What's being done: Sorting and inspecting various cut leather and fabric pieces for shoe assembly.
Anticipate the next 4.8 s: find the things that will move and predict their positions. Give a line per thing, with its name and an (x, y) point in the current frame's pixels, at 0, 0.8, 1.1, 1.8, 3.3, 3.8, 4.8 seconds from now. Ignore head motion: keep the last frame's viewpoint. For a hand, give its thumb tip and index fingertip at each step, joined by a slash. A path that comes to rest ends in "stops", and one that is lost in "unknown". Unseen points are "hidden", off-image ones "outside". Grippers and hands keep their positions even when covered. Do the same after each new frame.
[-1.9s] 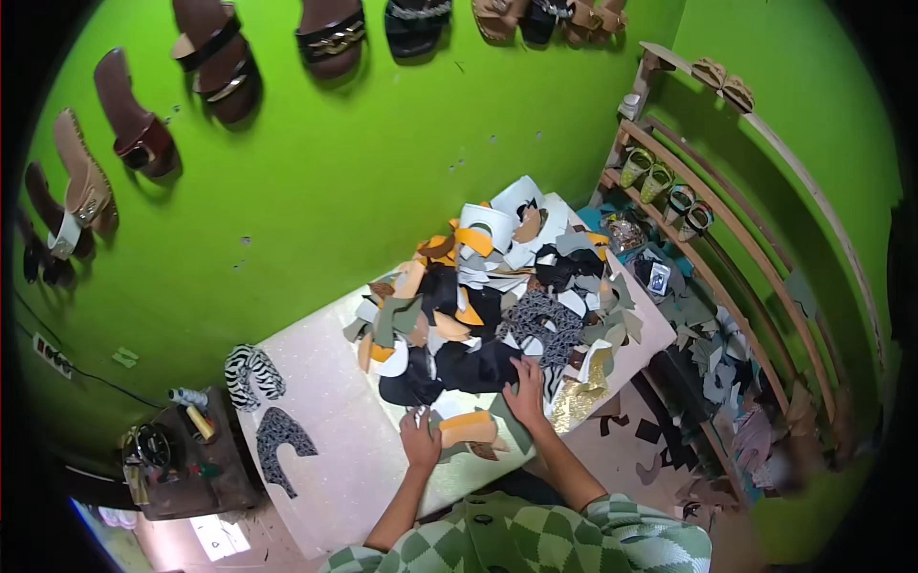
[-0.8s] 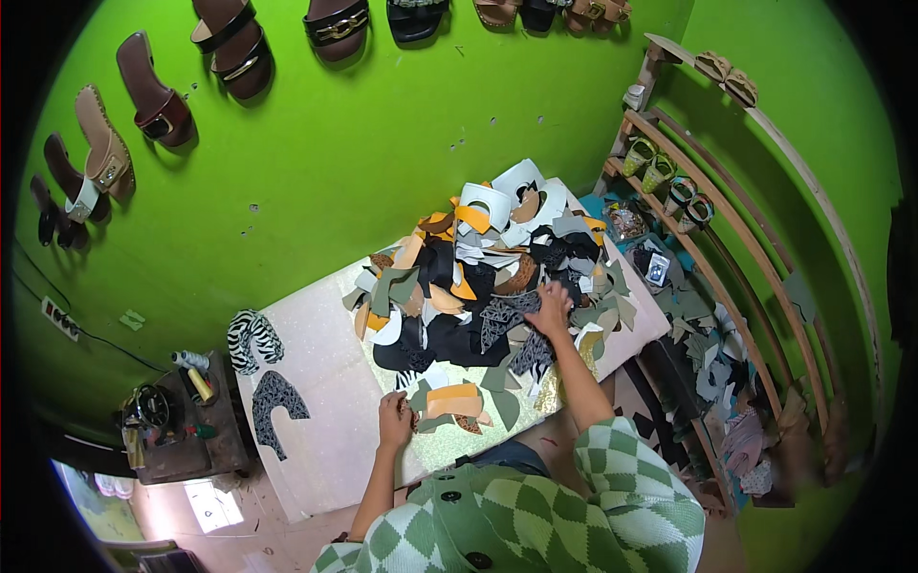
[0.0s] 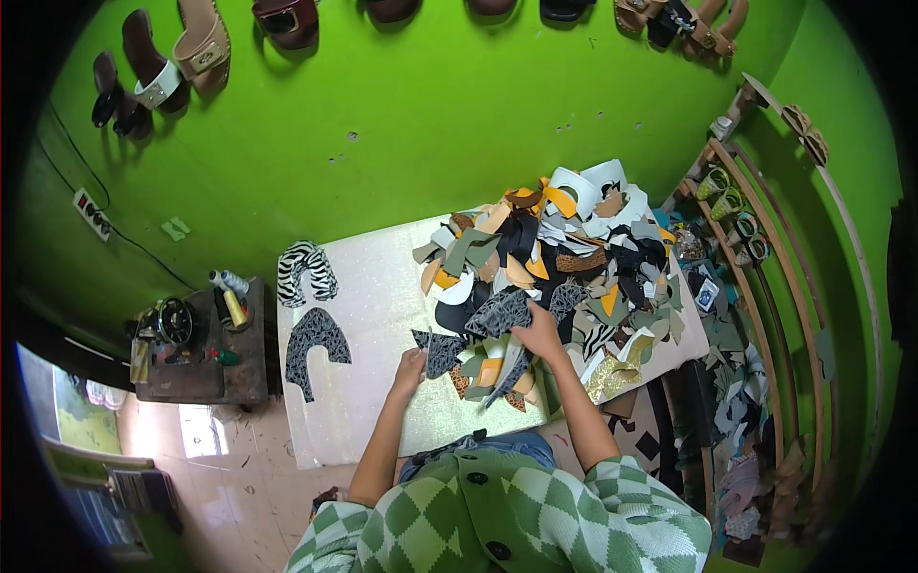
grey patterned U-shaped fabric piece: (502, 312) (458, 358) (442, 380) (445, 388) hidden hidden hidden
grey patterned U-shaped fabric piece: (440, 351) (438, 345) (437, 343) (433, 352) (425, 375) stops
left hand: (424, 350)/(422, 352) (429, 336)/(436, 336) (411, 397)/(402, 374) (416, 377)/(413, 370) (407, 393)/(406, 382) (417, 404)/(414, 387) (411, 395)/(409, 391)
right hand: (512, 328)/(524, 305) (470, 374)/(458, 344) (448, 349)/(446, 335) (435, 355)/(439, 353) (447, 373)/(443, 365) (451, 386)/(438, 377) (450, 383)/(441, 377)

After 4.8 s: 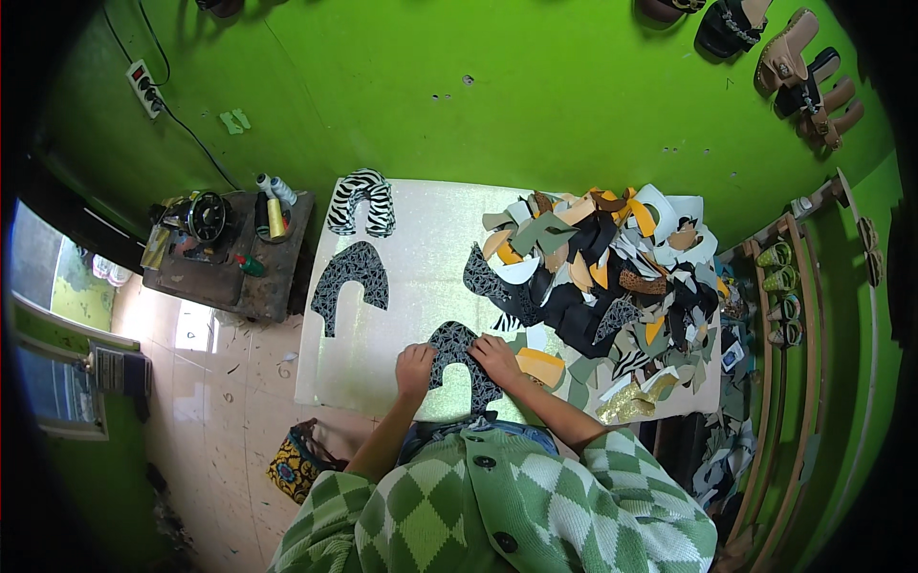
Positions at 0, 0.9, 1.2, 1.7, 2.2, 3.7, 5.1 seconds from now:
grey patterned U-shaped fabric piece: (455, 344) (448, 341) (454, 345) (454, 344) (453, 352) (455, 343) (362, 272)
left hand: (434, 359)/(434, 354) (448, 378)/(450, 354) (427, 363)/(433, 349) (426, 310)/(424, 294) (440, 319)/(434, 298) (427, 353)/(416, 353) (339, 282)/(340, 278)
right hand: (478, 358)/(471, 350) (461, 348)/(464, 349) (471, 331)/(467, 336) (464, 313)/(461, 304) (449, 324)/(452, 305) (480, 348)/(491, 347) (397, 285)/(398, 285)

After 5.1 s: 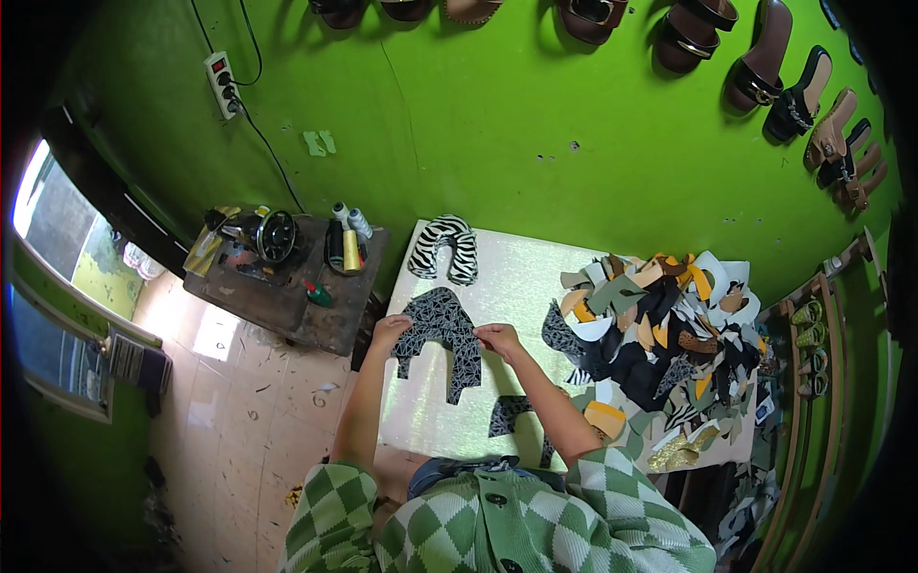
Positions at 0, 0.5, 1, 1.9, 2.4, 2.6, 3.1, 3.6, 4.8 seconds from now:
grey patterned U-shaped fabric piece: (558, 331) (558, 331) (558, 331) (551, 328) (553, 348) (553, 368) (531, 390) stops
left hand: (411, 323)/(410, 320) (410, 316)/(405, 313) (408, 318)/(403, 314) (474, 370)/(472, 360) (530, 372)/(525, 363) (529, 381)/(527, 371) (503, 395)/(497, 386) (496, 394)/(490, 389) (495, 396)/(489, 391)
right hand: (473, 333)/(473, 334) (465, 325)/(468, 327) (466, 326)/(469, 328) (561, 341)/(572, 327) (550, 366)/(557, 361) (552, 376)/(558, 378) (550, 392)/(551, 389) stops

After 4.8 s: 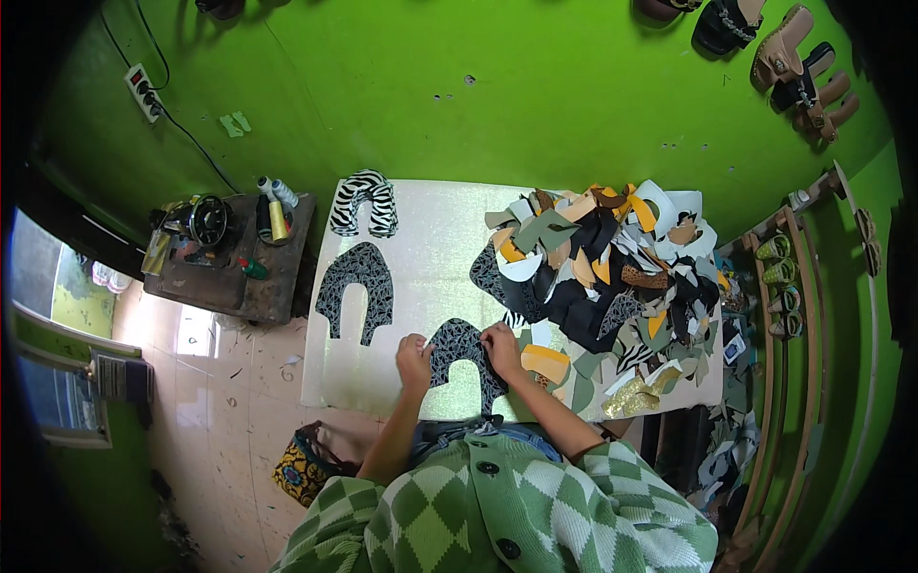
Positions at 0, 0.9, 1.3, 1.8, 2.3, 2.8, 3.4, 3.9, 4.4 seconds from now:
left hand: (432, 348)/(425, 343) (451, 369)/(456, 353) (451, 370)/(456, 354) (433, 330)/(435, 322) (432, 319)/(434, 305) (437, 319)/(432, 303) (450, 352)/(423, 305) (431, 356)/(417, 342) (433, 359)/(420, 352)
right hand: (485, 343)/(486, 339) (473, 364)/(468, 353) (476, 365)/(466, 352) (473, 331)/(469, 328) (465, 316)/(464, 306) (461, 321)/(464, 304) (463, 350)/(474, 298) (497, 338)/(503, 325) (483, 348)/(492, 349)

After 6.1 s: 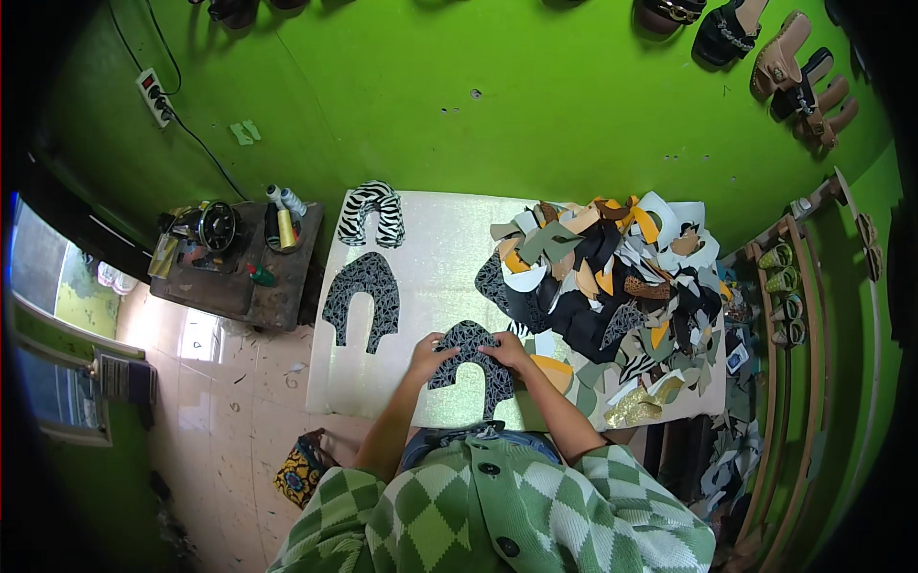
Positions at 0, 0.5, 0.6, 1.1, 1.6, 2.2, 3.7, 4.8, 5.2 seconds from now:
grey patterned U-shaped fabric piece: (468, 348) (468, 350) (468, 350) (469, 351) (464, 350) (453, 338) (375, 282) hidden hidden
grey patterned U-shaped fabric piece: (468, 344) (468, 346) (468, 345) (469, 347) (464, 347) (453, 336) (371, 278) stops
left hand: (458, 352)/(449, 341) (461, 355)/(451, 337) (461, 355)/(450, 337) (464, 358)/(452, 338) (457, 357)/(445, 339) (429, 345)/(423, 331) (349, 284)/(343, 281) (409, 345)/(408, 332) (454, 365)/(456, 352)
right hand: (476, 352)/(484, 350) (472, 354)/(476, 351) (471, 355)/(473, 351) (471, 357)/(472, 343) (485, 356)/(484, 344) (482, 346)/(481, 338) (401, 292)/(404, 289) (554, 329)/(570, 313) (597, 346)/(622, 333)

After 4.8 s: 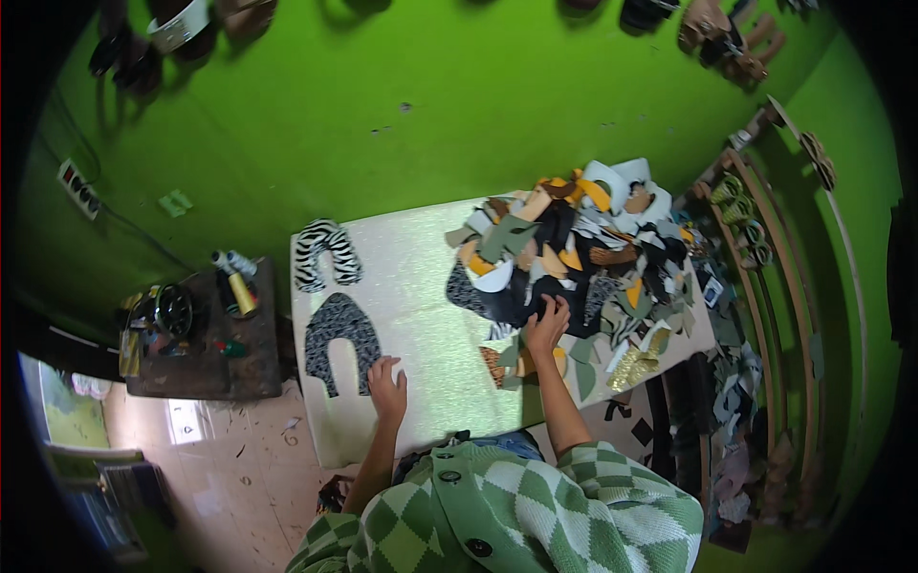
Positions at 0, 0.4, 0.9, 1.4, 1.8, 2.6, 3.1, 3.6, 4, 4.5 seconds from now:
black fabric pieces: (552, 301) (565, 307) (580, 313) (558, 317) (550, 317) (564, 321) stops
zebra-print piece with black backing: (554, 225) (554, 225) (554, 225) (554, 225) (554, 225) (554, 225) (557, 224) (526, 231) (537, 229) (546, 230)
left hand: (400, 375)/(396, 363) (450, 381)/(448, 367) (502, 366)/(493, 344) (501, 358)/(496, 341) (488, 345)/(481, 332) (525, 309)/(523, 293) (569, 244)/(559, 221) (508, 230)/(504, 225) (524, 240)/(522, 227) (558, 267)/(561, 258)
right hand: (536, 317)/(547, 298) (581, 321)/(601, 302) (602, 321)/(612, 307) (547, 346)/(551, 321) (551, 334)/(563, 303) (610, 271)/(619, 247) (592, 282)/(594, 255) (589, 282)/(592, 254) (614, 258)/(629, 235) (642, 258)/(653, 247)

